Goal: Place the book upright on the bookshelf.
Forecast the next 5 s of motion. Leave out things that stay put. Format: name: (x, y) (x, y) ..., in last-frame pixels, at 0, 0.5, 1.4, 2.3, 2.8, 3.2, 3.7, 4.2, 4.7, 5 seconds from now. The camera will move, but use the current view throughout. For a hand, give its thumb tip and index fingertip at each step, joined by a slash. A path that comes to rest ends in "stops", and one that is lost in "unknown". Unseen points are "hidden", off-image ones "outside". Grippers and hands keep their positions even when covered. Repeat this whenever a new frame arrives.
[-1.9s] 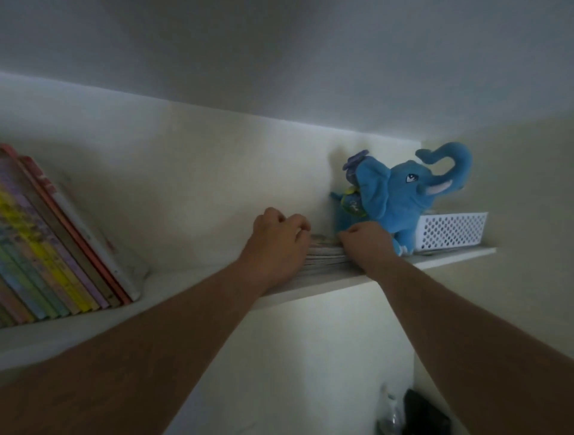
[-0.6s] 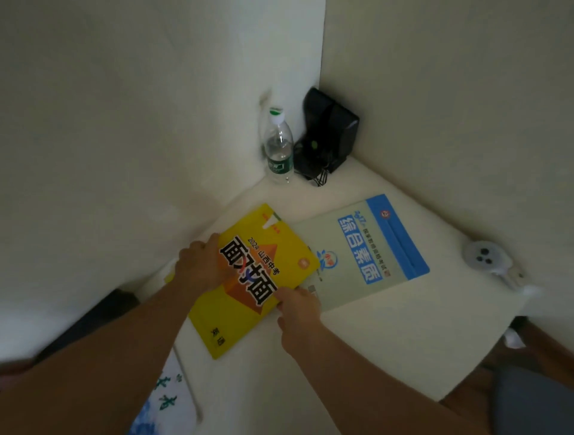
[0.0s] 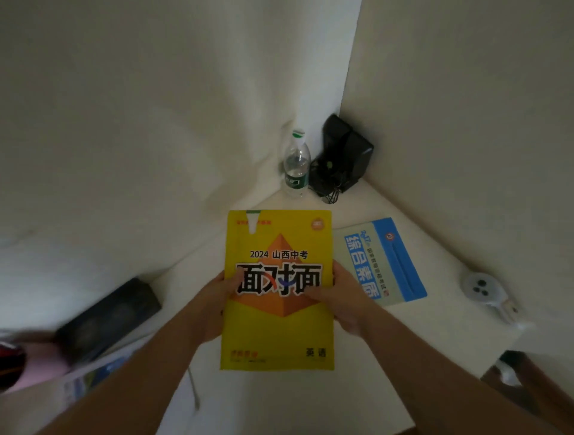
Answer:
yellow workbook: (278, 290) (197, 332) hidden hidden hidden hidden hidden hidden hidden hidden
left hand: (245, 270)/(255, 269) (156, 347)/(160, 323) unknown
right hand: (301, 292)/(306, 264) (219, 318)/(221, 286) unknown

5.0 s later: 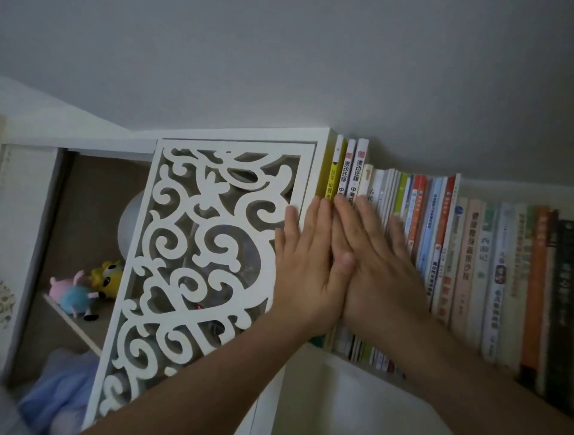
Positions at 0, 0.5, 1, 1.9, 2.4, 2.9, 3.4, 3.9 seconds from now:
yellow workbook: (330, 184) (333, 191) (311, 223) stops
left hand: (344, 245)/(322, 199) (313, 253)/(306, 206) outside unknown
right hand: (331, 262)/(340, 208) (300, 261)/(314, 207) outside/(367, 415) unknown

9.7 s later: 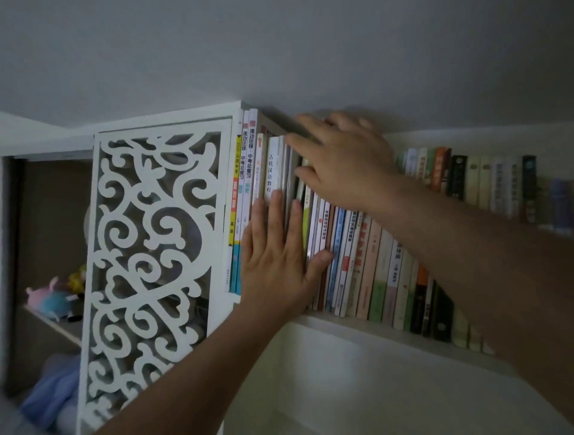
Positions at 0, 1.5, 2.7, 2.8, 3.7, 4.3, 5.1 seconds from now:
pale green and blue textbook: hidden hidden hidden hidden hidden outside (160, 323)

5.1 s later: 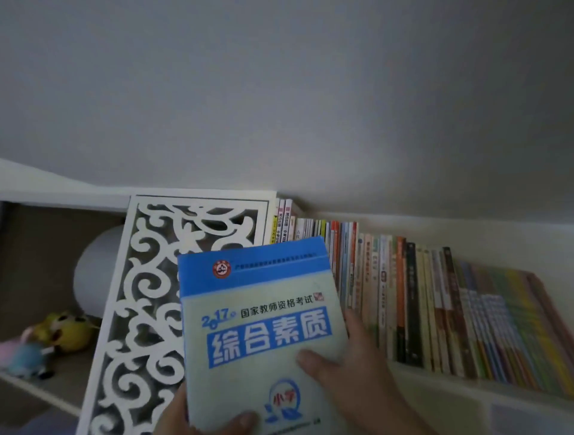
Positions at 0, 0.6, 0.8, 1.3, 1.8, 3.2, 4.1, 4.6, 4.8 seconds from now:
pale green and blue textbook: (267, 350) (230, 283) (245, 279) (274, 263) (295, 251) (292, 249) (315, 272) stops
left hand: (290, 393)/(247, 344) (229, 333)/(203, 302) (243, 327)/(222, 298) (266, 313)/(256, 288) (282, 299)/(276, 278) (301, 282)/(284, 255) (416, 284)/(410, 246) (386, 270)/(379, 235) (457, 259)/(449, 221)
right hand: (297, 355)/(315, 317) (281, 239)/(289, 214) (290, 232)/(295, 213) (292, 289)/(297, 288) (302, 275)/(306, 275) (292, 238)/(298, 205) outside (487, 299)/(488, 274) (491, 295)/(496, 276)

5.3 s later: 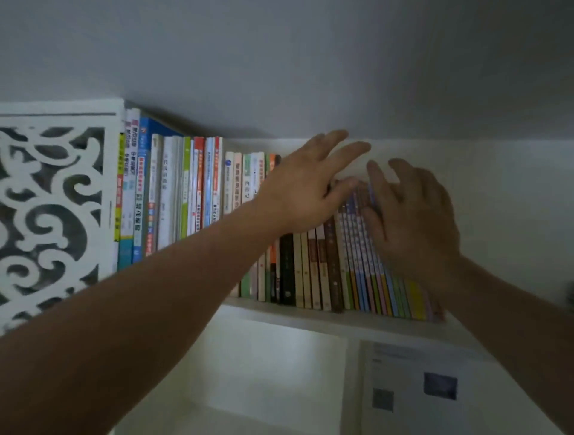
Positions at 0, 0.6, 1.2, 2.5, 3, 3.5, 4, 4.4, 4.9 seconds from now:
left hand: (350, 177)/(356, 145) (227, 154)/(231, 143) (243, 171)/(231, 154) (188, 251)/(191, 201) (291, 258)/(292, 202) (477, 258)/(493, 232) outside outside outside
right hand: (366, 207)/(377, 167) (347, 206)/(354, 178) (252, 187)/(253, 164) (270, 234)/(272, 180) (334, 233)/(346, 191) (567, 257)/(539, 226) outside outside outside

